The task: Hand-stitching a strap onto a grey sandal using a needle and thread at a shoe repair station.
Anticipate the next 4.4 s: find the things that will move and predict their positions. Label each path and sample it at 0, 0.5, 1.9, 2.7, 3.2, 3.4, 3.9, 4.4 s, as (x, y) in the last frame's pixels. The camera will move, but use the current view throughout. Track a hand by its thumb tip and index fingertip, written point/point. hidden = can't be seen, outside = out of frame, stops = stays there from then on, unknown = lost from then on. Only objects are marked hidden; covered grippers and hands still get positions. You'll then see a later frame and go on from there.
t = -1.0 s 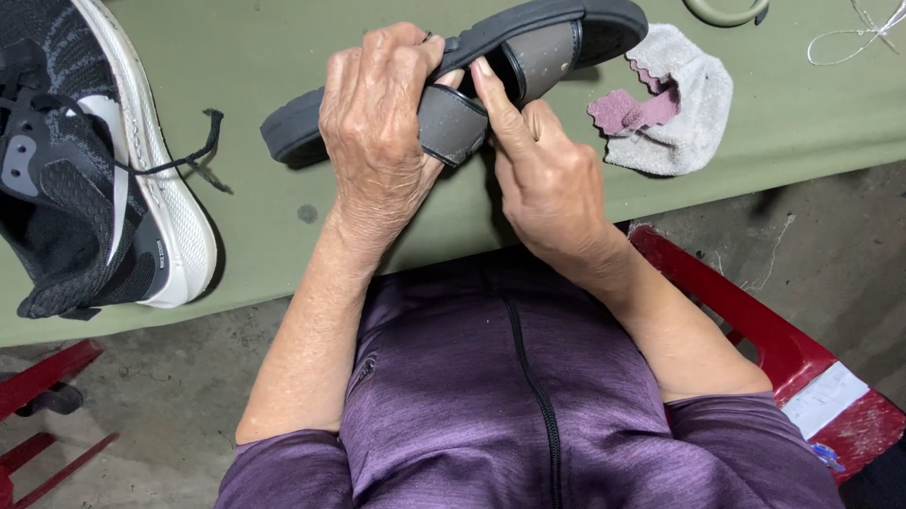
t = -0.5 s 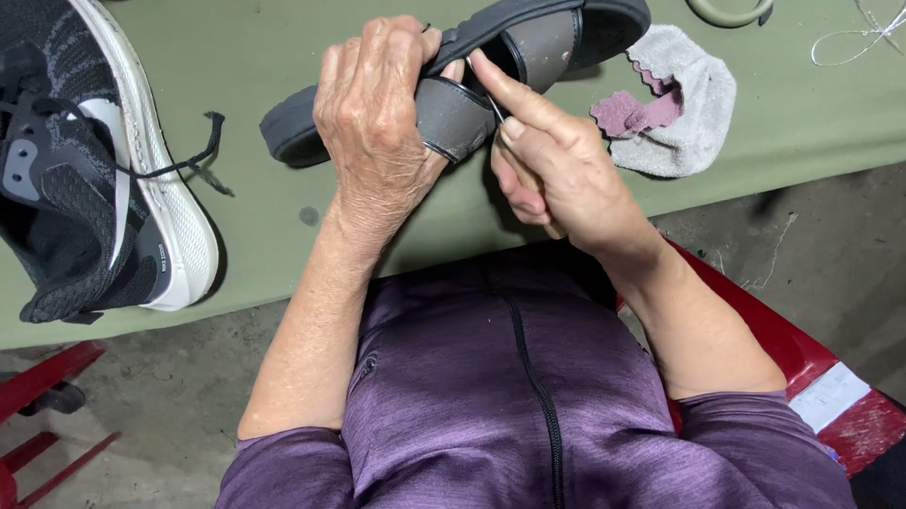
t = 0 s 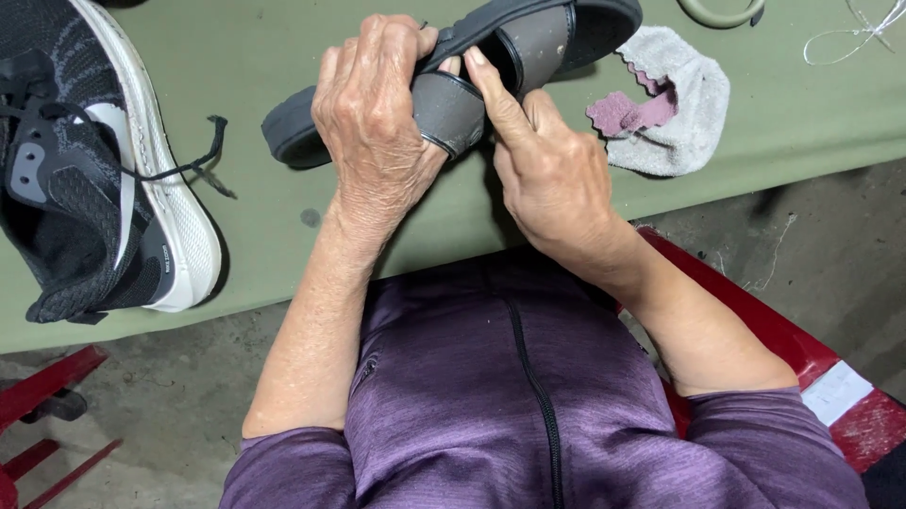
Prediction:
left hand: (436, 47)/(427, 39) (430, 49)/(424, 42) (427, 43)/(421, 58) (443, 51)/outside (445, 51)/outside (436, 52)/outside (441, 47)/outside (436, 46)/outside

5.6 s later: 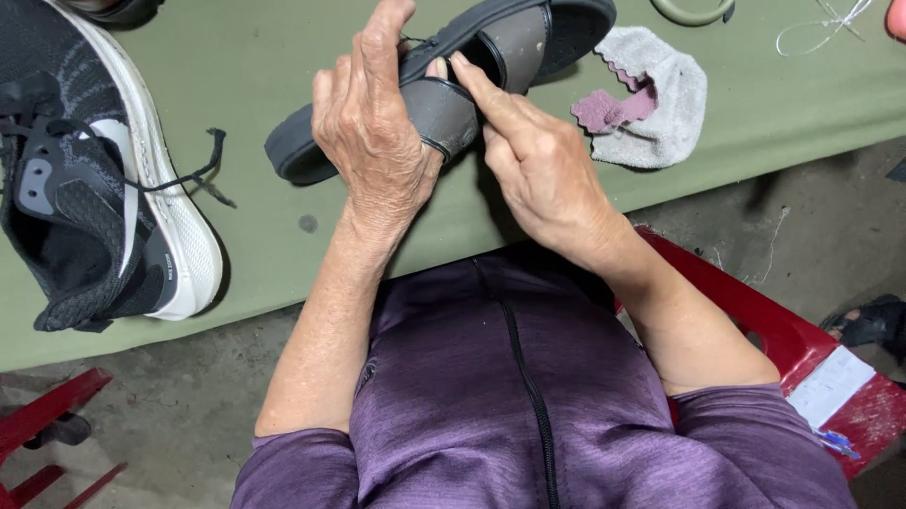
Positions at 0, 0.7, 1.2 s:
right hand: (493, 128)/(463, 61) (501, 135)/(461, 66) (491, 143)/(475, 78)

